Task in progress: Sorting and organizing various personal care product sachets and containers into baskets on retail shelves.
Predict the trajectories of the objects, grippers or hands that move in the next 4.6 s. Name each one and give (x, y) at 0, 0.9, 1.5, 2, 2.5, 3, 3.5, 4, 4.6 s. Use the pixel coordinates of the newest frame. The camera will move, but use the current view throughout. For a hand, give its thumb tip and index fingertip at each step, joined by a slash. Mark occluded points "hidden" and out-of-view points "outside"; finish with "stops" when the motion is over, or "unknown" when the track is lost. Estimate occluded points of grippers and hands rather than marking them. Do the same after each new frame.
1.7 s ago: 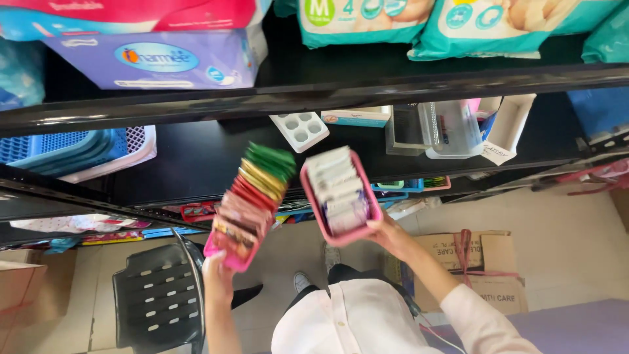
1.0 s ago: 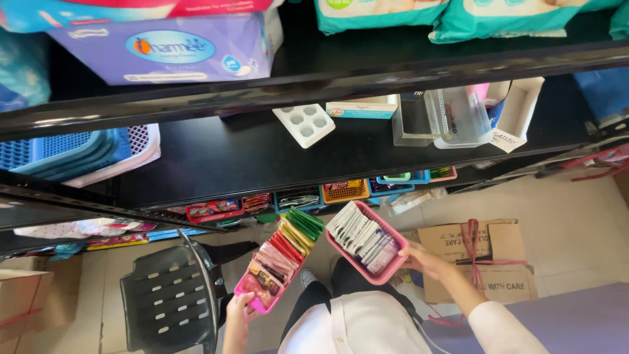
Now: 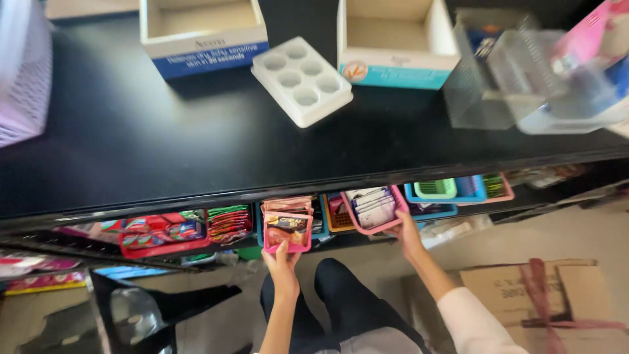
pink basket of Cream Silk sachets: (287, 218) (288, 158) (304, 157) (302, 148) (296, 152) (321, 131) (339, 150) stops
pink basket of white Dove sachets: (374, 207) (377, 136) (381, 136) (387, 129) (406, 124) (379, 103) stops
stack of empty green and blue baskets: (444, 190) (444, 190) (444, 190) (444, 190) (444, 190) (444, 190) (444, 190) (496, 104) (421, 120)
left hand: (282, 243)/(275, 237) (292, 226)/(273, 215) (327, 202)/(290, 198) (314, 190)/(286, 185) (304, 180)/(264, 185) (327, 167)/(298, 161) (372, 195)/(372, 187) (408, 182)/(414, 165) (401, 187)/(407, 178)
right hand: (399, 210)/(388, 209) (393, 185)/(415, 156) (402, 181)/(419, 158) (409, 177)/(418, 166) (431, 169)/(442, 159) (401, 135)/(413, 123) (427, 164)/(440, 150) (477, 156)/(498, 135) (404, 160)/(427, 139)

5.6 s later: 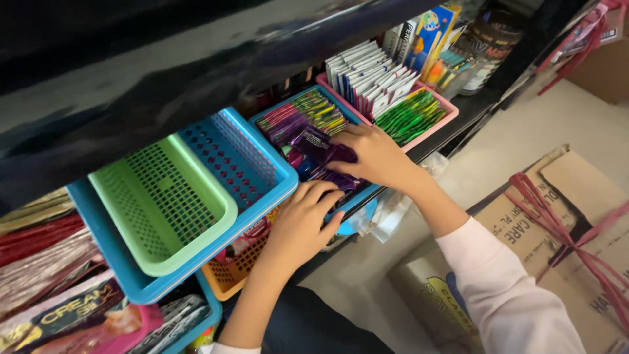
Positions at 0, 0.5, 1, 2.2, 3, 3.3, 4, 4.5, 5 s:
stack of empty green and blue baskets: (182, 202) (182, 202) (182, 202) (182, 202) (182, 202) (182, 202) (182, 202) (182, 202) (205, 196)
purple Sunsilk sachet strip: (322, 148) (369, 132) (375, 126) (355, 168) (358, 171) (358, 171) hidden hidden hidden
left hand: (341, 215)/(339, 195) (346, 219)/(335, 191) (350, 214)/(332, 187) (329, 210)/(345, 190) (359, 220)/(362, 180) (356, 222)/(348, 175) (336, 287)/(345, 267) (198, 302)/(179, 281) (204, 292)/(181, 268)
right hand: (334, 165)/(332, 143) (373, 130)/(361, 122) (379, 136)/(372, 126) (385, 176)/(378, 169) (372, 198)/(374, 170) (370, 197)/(366, 168) (354, 209)/(361, 166) (327, 210)/(358, 174) (281, 208)/(264, 183)

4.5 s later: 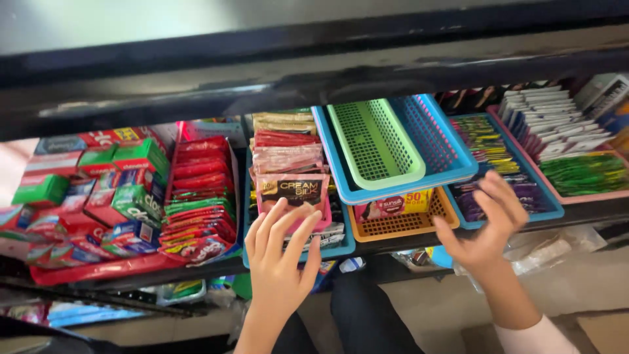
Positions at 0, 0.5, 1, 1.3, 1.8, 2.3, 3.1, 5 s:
stack of empty green and blue baskets: (391, 143) (395, 144) (483, 158) (555, 173) (465, 218) (473, 226) (501, 213) hidden
left hand: (316, 238)/(315, 213) (316, 235)/(312, 207) (323, 239)/(318, 214) (347, 248)/(350, 239) (404, 262)/(419, 237) (406, 253)/(423, 234) (416, 241)/(453, 240) (442, 230)/(446, 221)
right hand: (442, 213)/(490, 190) (398, 197)/(399, 168) (483, 225)/(487, 205) (542, 253)/(547, 234) (491, 305)/(497, 290) (499, 299)/(499, 287) (483, 300)/(490, 264) unknown

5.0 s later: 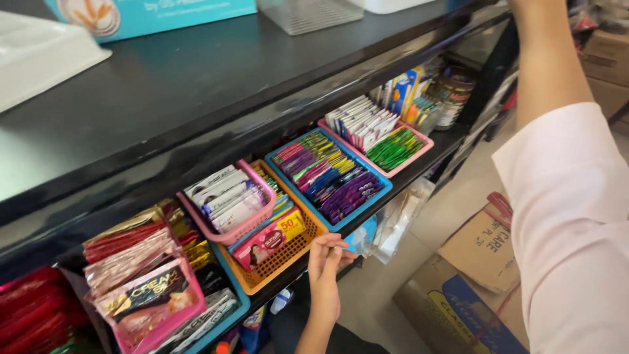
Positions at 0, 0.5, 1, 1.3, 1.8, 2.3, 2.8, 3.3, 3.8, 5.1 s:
pink basket of Cream Silk sachets: (143, 280) (143, 280) (143, 280) (143, 280) (143, 280) (143, 280) (161, 281) (160, 285) (166, 284) (178, 287)
left hand: (336, 248)/(338, 237) (333, 246)/(337, 241) (286, 302)/(288, 300) outside outside/(174, 349) outside outside/(192, 342) outside/(174, 351) outside outside/(189, 349)

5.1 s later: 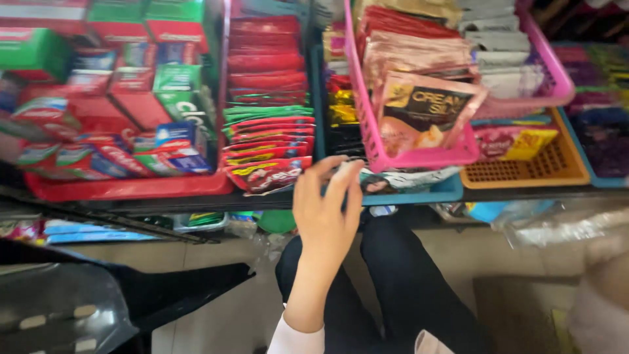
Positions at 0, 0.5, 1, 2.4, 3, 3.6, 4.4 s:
left hand: (355, 180)/(357, 163) (347, 175)/(349, 161) (349, 175)/(348, 162) (359, 173)/(370, 154) (362, 166)/(365, 146) (262, 213)/(249, 199) (148, 154)/(128, 142)

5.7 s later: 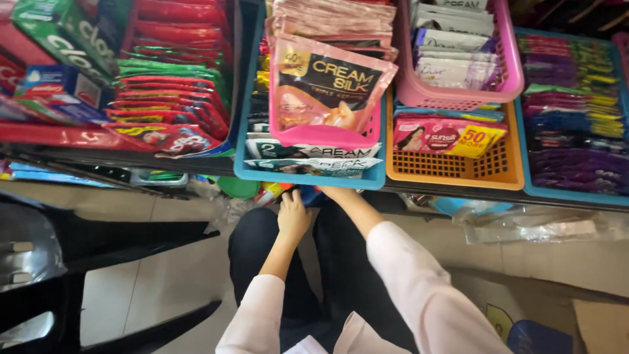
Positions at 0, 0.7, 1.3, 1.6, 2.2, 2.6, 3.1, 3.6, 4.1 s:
small white and blue bottle: (377, 191) (377, 191) (377, 191) (356, 197) (345, 172) (327, 168) hidden hidden hidden
bottle with orange cap: (273, 190) (273, 190) (273, 190) (273, 190) (273, 190) (282, 172) (284, 166) hidden hidden
left hand: (312, 211)/(298, 192) (328, 198)/(315, 185) (342, 161)/(339, 152) (348, 160)/(343, 152) (307, 160)/(309, 154) (294, 178)/(281, 164) (302, 171)/(291, 163) (294, 168)/(285, 160) (266, 161)/(259, 158)
right hand: (308, 173)/(309, 159) (385, 163)/(388, 150) (355, 196)/(352, 183) (349, 197)/(337, 184) (356, 182)/(365, 172) (353, 165)/(363, 163) (332, 170)/(341, 162) (314, 155)/(320, 146) (329, 130)/(334, 126)

